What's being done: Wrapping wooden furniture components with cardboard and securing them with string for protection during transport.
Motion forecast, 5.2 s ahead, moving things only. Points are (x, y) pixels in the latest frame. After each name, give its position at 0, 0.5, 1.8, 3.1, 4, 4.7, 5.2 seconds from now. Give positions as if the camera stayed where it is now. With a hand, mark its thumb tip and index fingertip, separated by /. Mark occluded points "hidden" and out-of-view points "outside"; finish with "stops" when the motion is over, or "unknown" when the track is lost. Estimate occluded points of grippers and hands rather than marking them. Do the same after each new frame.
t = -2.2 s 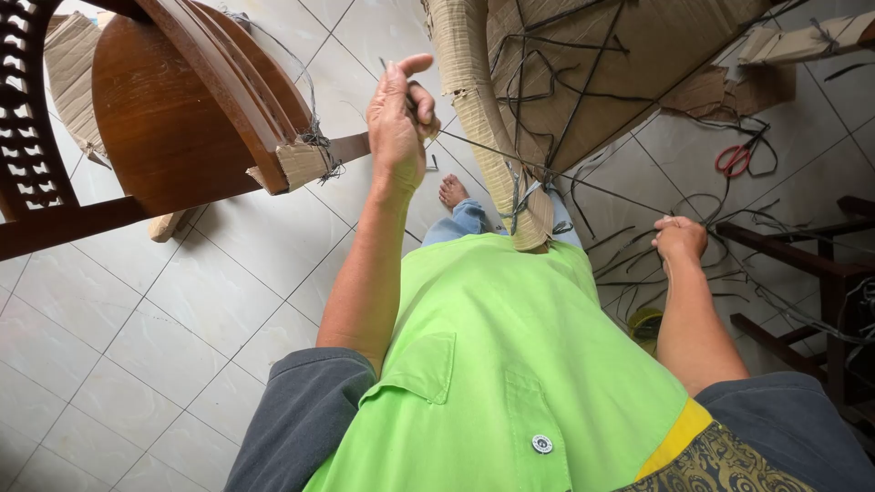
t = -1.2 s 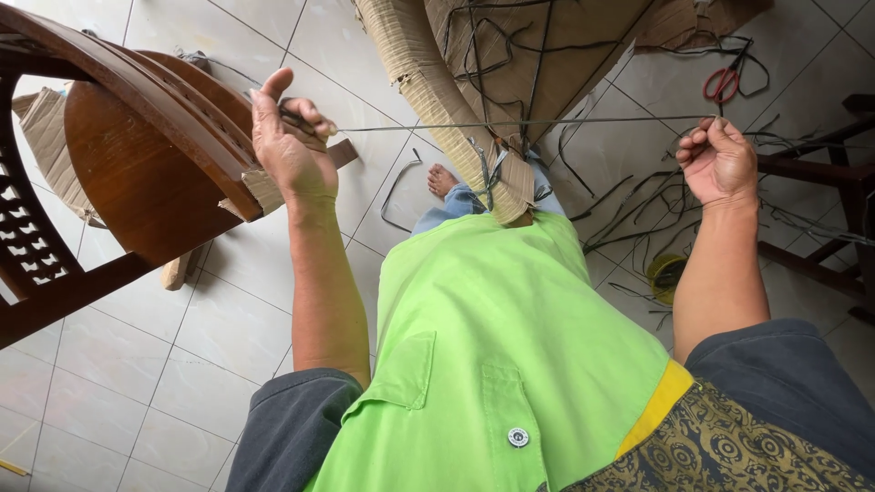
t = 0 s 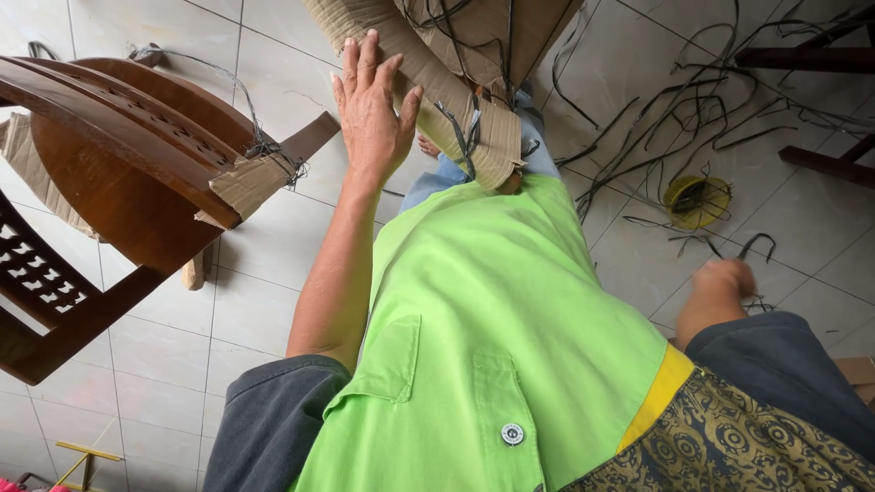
dark gray plastic string: hidden hidden outside hidden outside (349, 40) (341, 82)
left hand: (420, 87)/(402, 59) (396, 15)/outside (441, 45)/(429, 82) (383, 71)/(378, 81) (259, 83)/(278, 77) (331, 30)/(356, 46) (305, 31)/(319, 5)
right hand: (689, 228)/(687, 222) (598, 91)/(592, 83) outside (418, 53)/(417, 58) outside (351, 95)/(360, 101) (349, 53)/(347, 55)

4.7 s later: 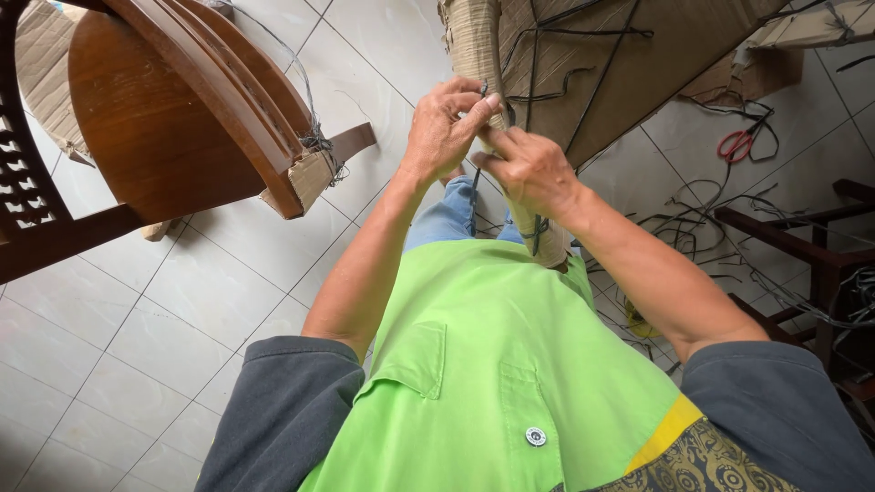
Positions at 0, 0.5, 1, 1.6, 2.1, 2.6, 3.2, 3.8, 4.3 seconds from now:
dark gray plastic string: (500, 109) (472, 135) (475, 130) (475, 125) (496, 137) (490, 123) (497, 127) (490, 137) (494, 158)
left hand: (495, 98)/(499, 114) (475, 91)/(489, 72) (465, 139)/(470, 119) (458, 133)/(459, 130) (488, 142)/(488, 141) (494, 150)/(498, 146) (490, 151)/(496, 140) (491, 152)/(491, 148) (501, 171)/(489, 157)
right hand: (479, 151)/(483, 158) (486, 114)/(482, 115) (474, 151)/(477, 156) (504, 120)/(495, 118) (507, 159)/(498, 160) (492, 137)/(500, 120) (498, 136)/(502, 142) (504, 152)/(501, 146) (501, 157)/(503, 168)

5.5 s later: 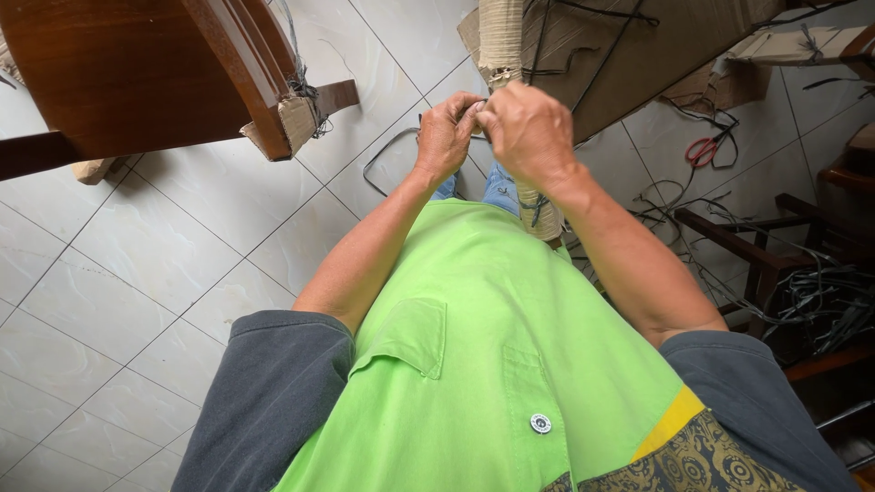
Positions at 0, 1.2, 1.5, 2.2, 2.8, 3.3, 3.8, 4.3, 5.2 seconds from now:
dark gray plastic string: (483, 123) (525, 92) (530, 100) (498, 88) (489, 61) (499, 64) (505, 74) (506, 82) (511, 86)
left hand: (481, 105)/(486, 110) (507, 97)/(500, 112) (512, 93)/(513, 94) (513, 96)/(514, 100) (508, 80)/(497, 63) (499, 104)/(494, 52) (491, 100)/(502, 57) (508, 96)/(501, 93) (497, 111)/(488, 115)
right hand: (480, 113)/(496, 117) (561, 91)/(561, 104) (561, 116)/(564, 130) (519, 82)/(506, 77) (515, 91)/(514, 83) (516, 85)/(508, 80) (519, 88)/(519, 95) (514, 82)/(514, 96) (528, 68)/(535, 82)

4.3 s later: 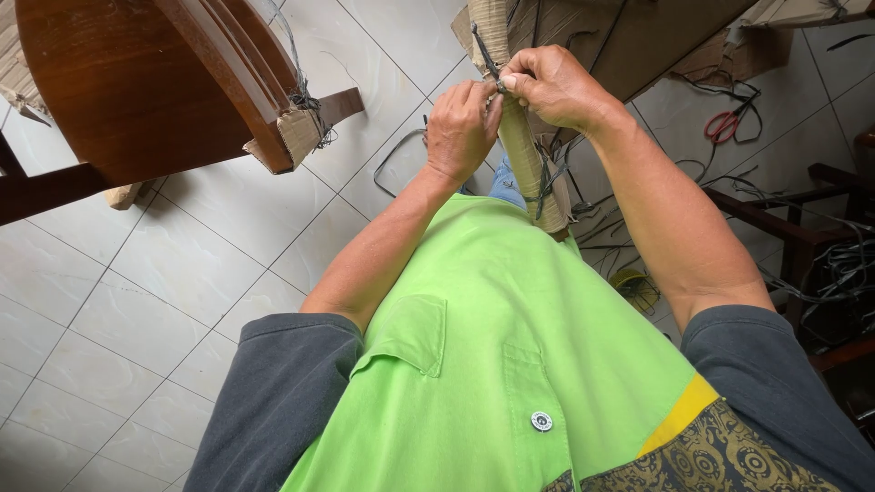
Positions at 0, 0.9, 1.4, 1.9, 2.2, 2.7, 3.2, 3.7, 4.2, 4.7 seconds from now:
dark gray plastic string: (571, 37) (571, 37) (571, 37) (571, 37) (571, 37) (571, 37) (571, 37) (571, 37) (571, 37) (504, 57)
left hand: (499, 93)/(492, 91) (490, 109)/(482, 113) (484, 26)/(467, 6) (488, 12)/outside (499, 13)/outside (497, 27)/(504, 17) (480, 5)/outside (490, 14)/(485, 10) (503, 4)/outside outside
right hand: (504, 79)/(505, 92) (518, 63)/(526, 76) (483, 142)/(516, 76) (491, 145)/(523, 85) (588, 199)/(587, 165) (605, 284)/(596, 284) (598, 267)/(594, 259) (624, 237)/(616, 230) (630, 175)/(621, 175) (632, 4)/outside

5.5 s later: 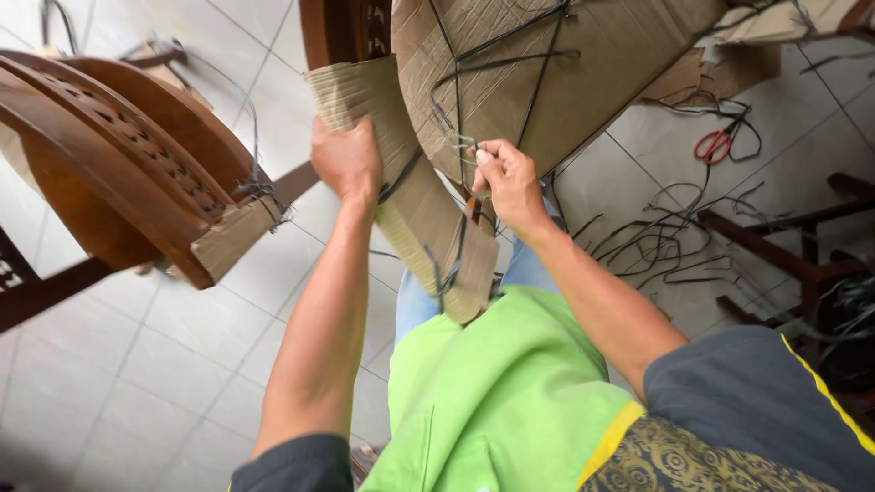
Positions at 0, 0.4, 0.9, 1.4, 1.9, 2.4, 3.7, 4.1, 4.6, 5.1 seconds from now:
dark gray plastic string: (440, 93) (470, 204) (477, 269) (502, 286) (382, 346) (351, 242) (420, 113) (417, 111) (336, 98) (344, 105)
left hand: (369, 120)/(347, 119) (394, 255)/(422, 253) (294, 171)/(322, 192) (287, 213)/(325, 237) (236, 242)/(317, 194) (210, 173)/(269, 154) (331, 80)/(340, 89) (247, 91)/(272, 101) (289, 98)/(306, 117) (334, 109)/(320, 129)
right hand: (481, 156)/(471, 150) (425, 283)/(416, 271) (584, 305)/(575, 303) (665, 327)/(653, 316) (431, 293)/(449, 259) (363, 263)/(351, 269) (429, 96)/(426, 116) (471, 144)/(470, 137) (362, 171)/(345, 142) (300, 148)/(313, 162)

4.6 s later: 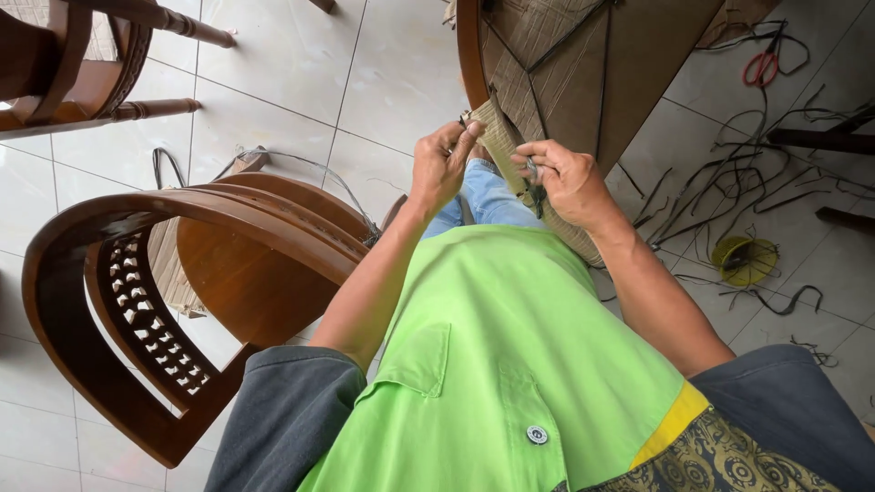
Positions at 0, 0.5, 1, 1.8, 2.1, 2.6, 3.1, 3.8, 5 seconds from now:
dark gray plastic string: (498, 118) (500, 123) (497, 123) (508, 110) (493, 133) (492, 139) (495, 132) (497, 123) (493, 124)
left hand: (479, 125)/(485, 139) (507, 124)/(490, 146) (480, 95)/(488, 92) (492, 141)/(496, 137) (492, 140)/(496, 134) (483, 144)/(491, 129) (500, 144)/(492, 131) (483, 137)/(485, 139) (463, 138)/(464, 145)
right hand: (536, 167)/(518, 148) (482, 166)/(490, 175) (507, 128)/(495, 133) (497, 121)/(515, 110) (501, 122)/(499, 130) (503, 140)/(494, 142) (499, 129)/(493, 131) (520, 100)/(529, 104) (527, 79)/(536, 104)

